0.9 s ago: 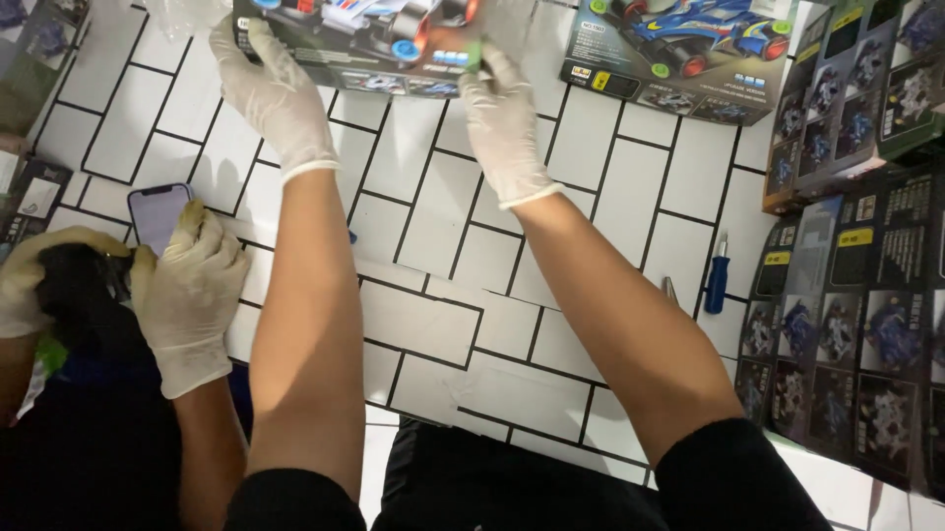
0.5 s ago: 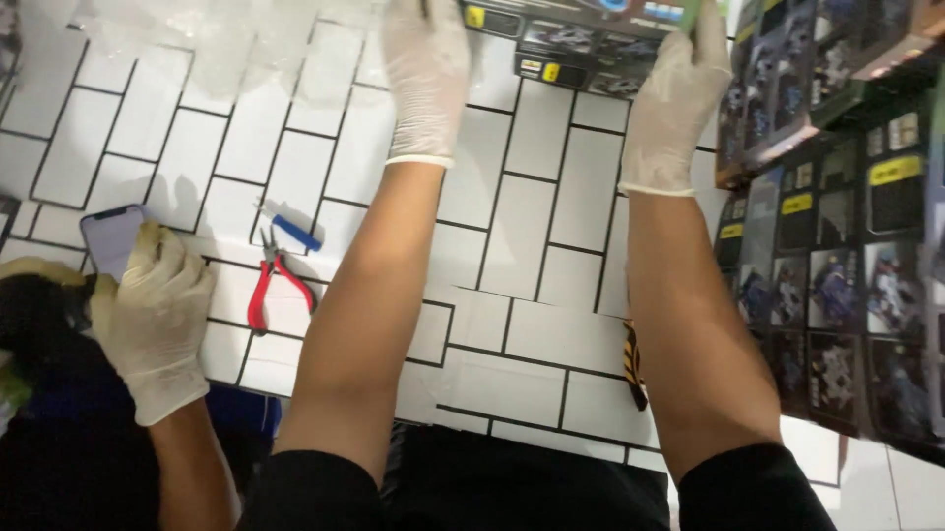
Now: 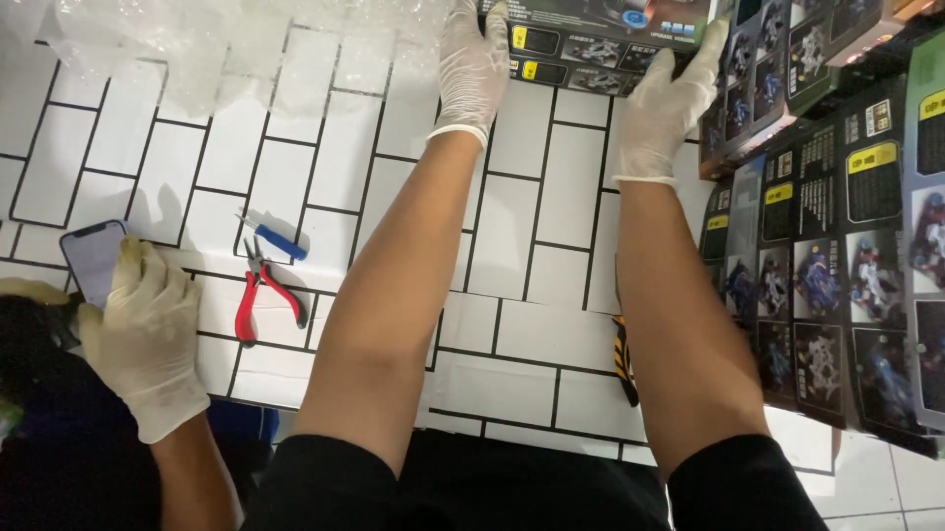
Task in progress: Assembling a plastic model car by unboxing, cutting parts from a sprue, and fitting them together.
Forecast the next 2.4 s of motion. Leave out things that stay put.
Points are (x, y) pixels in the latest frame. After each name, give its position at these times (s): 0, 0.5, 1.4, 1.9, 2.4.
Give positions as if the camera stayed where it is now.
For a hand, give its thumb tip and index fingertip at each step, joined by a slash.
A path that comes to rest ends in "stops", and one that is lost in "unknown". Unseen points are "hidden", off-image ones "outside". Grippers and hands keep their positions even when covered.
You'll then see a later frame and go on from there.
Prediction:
model car kit box: (602, 27) (617, 47) hidden hidden (568, 81)
left hand: (500, 2)/outside (526, 14)/(494, 1) outside outside/(149, 442) (61, 339)/(104, 273)
right hand: (674, 53)/(729, 25) (679, 70)/(758, 19) outside outside (204, 363)/(223, 313)

